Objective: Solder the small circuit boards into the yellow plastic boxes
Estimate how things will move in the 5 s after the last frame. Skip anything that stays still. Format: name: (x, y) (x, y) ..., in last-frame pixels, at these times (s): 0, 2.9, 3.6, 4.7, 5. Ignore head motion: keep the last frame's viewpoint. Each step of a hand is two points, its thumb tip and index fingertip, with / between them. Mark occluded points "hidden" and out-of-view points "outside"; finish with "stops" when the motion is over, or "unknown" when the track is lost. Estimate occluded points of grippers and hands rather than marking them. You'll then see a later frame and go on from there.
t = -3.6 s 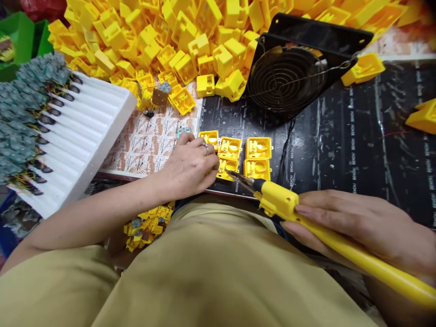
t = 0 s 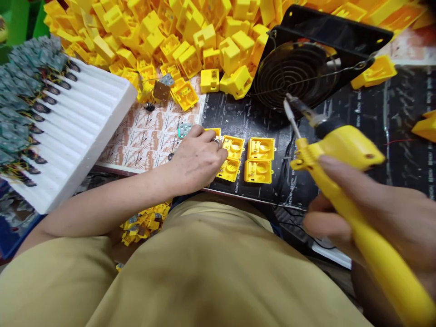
left hand: (221, 157)/(210, 164) (225, 144)/(222, 150) (229, 145)/(222, 151) (227, 137)/(226, 144) (228, 136)/(229, 140)

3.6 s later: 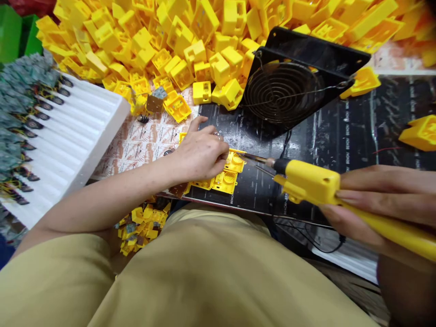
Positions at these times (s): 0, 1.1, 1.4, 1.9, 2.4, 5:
yellow soldering gun: (334, 200) (336, 200) (336, 201) (322, 209) (301, 218) (253, 177)
left hand: (222, 158)/(216, 163) (220, 151)/(219, 157) (221, 149)/(223, 152) (220, 147)/(218, 151) (223, 149)/(220, 153) (212, 174)/(209, 175)

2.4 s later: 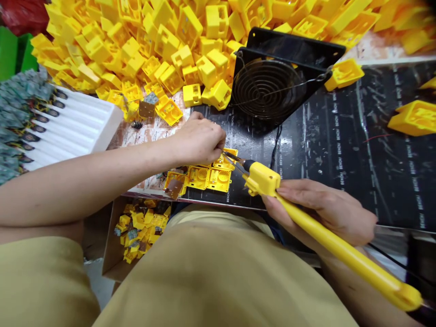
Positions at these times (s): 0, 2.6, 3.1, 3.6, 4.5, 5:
yellow soldering gun: (293, 211) (246, 173) (268, 200) (306, 244) (289, 240) (312, 230)
left hand: (216, 149)/(214, 153) (206, 173)/(204, 175) (206, 176)/(204, 179) (207, 183)/(207, 182) stops
right hand: (263, 193)/(274, 200) (223, 194)/(225, 179) unknown

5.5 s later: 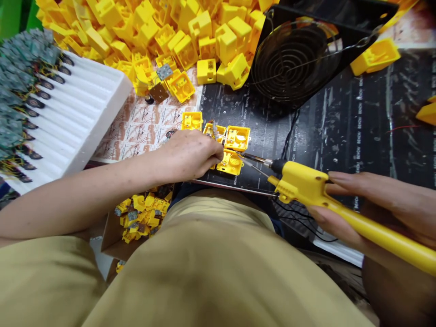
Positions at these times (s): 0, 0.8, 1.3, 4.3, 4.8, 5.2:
yellow soldering gun: (327, 200) (302, 214) hidden hidden hidden hidden
yellow plastic box: (191, 122) (191, 122) (191, 122) (149, 131) hidden hidden
yellow plastic box: (237, 138) (237, 138) (237, 138) (199, 140) hidden hidden
yellow plastic box: (230, 163) (230, 163) (230, 163) (203, 172) hidden hidden
yellow plastic box: (181, 87) (181, 87) (181, 87) (181, 87) (183, 90) (220, 143)
left hand: (211, 158)/(212, 163) (212, 162)/(211, 166) (212, 162)/(211, 165) (191, 177)/(203, 149) (187, 103)/(182, 73) (216, 147)/(216, 111)
right hand: (307, 211)/(331, 171) (293, 214)/(296, 212) unknown

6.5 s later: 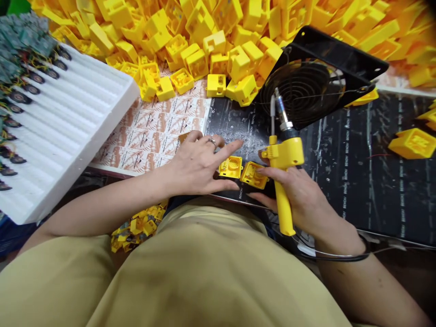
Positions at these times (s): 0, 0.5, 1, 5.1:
yellow soldering gun: (283, 168) (263, 159) (272, 157) (336, 200)
yellow plastic box: (255, 175) (237, 167) (237, 165) (259, 178)
small brown board: (185, 138) (214, 146) hidden (203, 163)
left hand: (236, 185)/(237, 141) (209, 138)/(209, 137) (197, 112)/(204, 114) (209, 150)/(207, 146)
right hand: (255, 192)/(258, 173) (238, 179)/(237, 164) (240, 179)/(241, 164) (311, 225)/(338, 179)

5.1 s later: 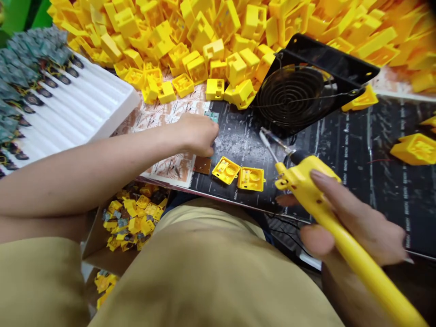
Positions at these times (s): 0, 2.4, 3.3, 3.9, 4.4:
yellow soldering gun: (320, 200) hidden (253, 146) (315, 185) (313, 192)
yellow plastic box: (251, 179) (251, 179) (235, 157) (236, 162) (236, 162)
yellow plastic box: (225, 170) (225, 170) (225, 170) (215, 180) (213, 175)
left hand: (207, 152)/(204, 148) (214, 153)/(213, 155) (196, 129)/(201, 137) (230, 169)/(227, 162) (220, 158)/(217, 161)

